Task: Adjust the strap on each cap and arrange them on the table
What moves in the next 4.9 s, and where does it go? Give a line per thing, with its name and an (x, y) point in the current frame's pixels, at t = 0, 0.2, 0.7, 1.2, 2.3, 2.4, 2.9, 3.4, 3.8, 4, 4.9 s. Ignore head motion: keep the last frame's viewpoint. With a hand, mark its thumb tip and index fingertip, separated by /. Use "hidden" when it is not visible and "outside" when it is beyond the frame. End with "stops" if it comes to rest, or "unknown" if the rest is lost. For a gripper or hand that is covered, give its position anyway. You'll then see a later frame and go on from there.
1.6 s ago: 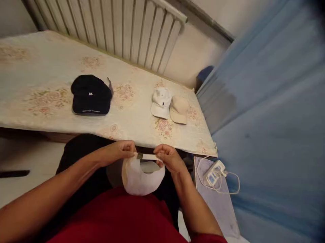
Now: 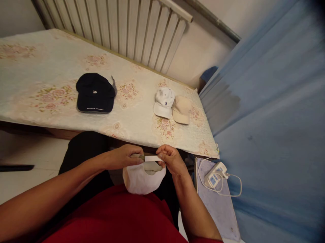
white CK logo cap: (144, 177) (144, 177) (144, 177) (144, 178) (144, 178) (144, 178) (144, 177) (144, 173) (146, 169) (143, 171) (147, 170)
left hand: (143, 161)/(140, 163) (142, 166)/(142, 162) (144, 162)/(143, 157) (142, 164)/(143, 158) (142, 161)/(141, 159) (142, 160)/(141, 160) (145, 161)/(140, 162) (152, 150)/(149, 149) (147, 154)/(143, 154) (152, 154)/(145, 155) (142, 158)/(136, 160)
right hand: (158, 154)/(157, 153) (158, 154)/(158, 153) (158, 155)/(158, 154) (158, 156)/(157, 156) (156, 159)/(156, 158) (156, 159)/(157, 158) (155, 159)/(155, 157) (154, 152)/(153, 154) (152, 150)/(154, 153) (147, 154)/(152, 156) (156, 153)/(161, 158)

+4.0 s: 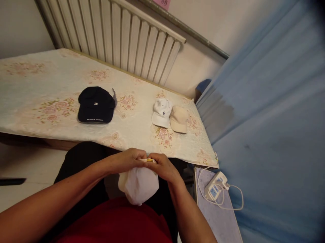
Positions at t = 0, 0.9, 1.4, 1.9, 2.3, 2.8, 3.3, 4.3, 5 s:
white CK logo cap: (140, 182) (144, 181) (141, 185) (145, 181) (142, 152) (142, 144) (141, 148) (141, 154) (143, 153)
left hand: (149, 164)/(142, 165) (139, 168)/(134, 170) (140, 168)/(136, 174) (135, 171)/(132, 173) (138, 144)/(143, 145) (133, 136)/(135, 133) (133, 140)/(136, 136) (131, 141)/(139, 143) (127, 150)/(135, 149)
right hand: (144, 164)/(149, 166) (153, 163)/(158, 168) (144, 169)/(147, 173) (149, 162)/(151, 167) (166, 151)/(163, 152) (156, 158)/(154, 158) (158, 153)/(157, 151) (158, 152)/(155, 146) (159, 153)/(159, 146)

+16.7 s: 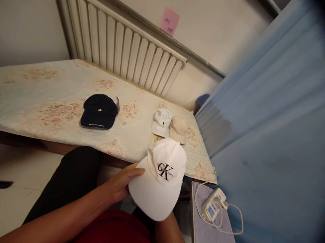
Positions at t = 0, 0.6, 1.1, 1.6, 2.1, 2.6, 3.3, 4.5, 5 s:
white CK logo cap: (160, 177) (157, 174) (151, 181) (145, 165) (143, 168) (141, 162) (141, 133) stops
left hand: (146, 171)/(154, 164) (146, 173)/(153, 159) (143, 156)/(152, 165) (135, 151)/(145, 156) (133, 153)/(144, 159) (133, 146)/(143, 151) (137, 122)/(144, 127) (131, 119)/(141, 125) (131, 120)/(141, 125)

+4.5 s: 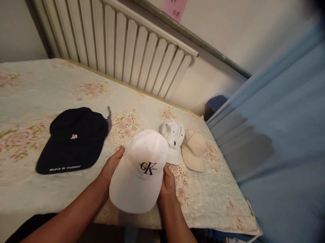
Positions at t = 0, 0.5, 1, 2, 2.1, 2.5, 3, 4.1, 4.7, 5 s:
white CK logo cap: (140, 170) (142, 171) (146, 170) (145, 165) (145, 165) (146, 165) (141, 154) (146, 152) (150, 163) (151, 164)
left hand: (128, 147)/(144, 154) (129, 148)/(145, 154) (134, 155)/(146, 157) (135, 156)/(139, 149) (134, 156)/(139, 150) (135, 157)/(139, 151) (129, 149)/(131, 141) (134, 155)/(136, 144) (139, 160)/(143, 149) (139, 160)/(144, 152)

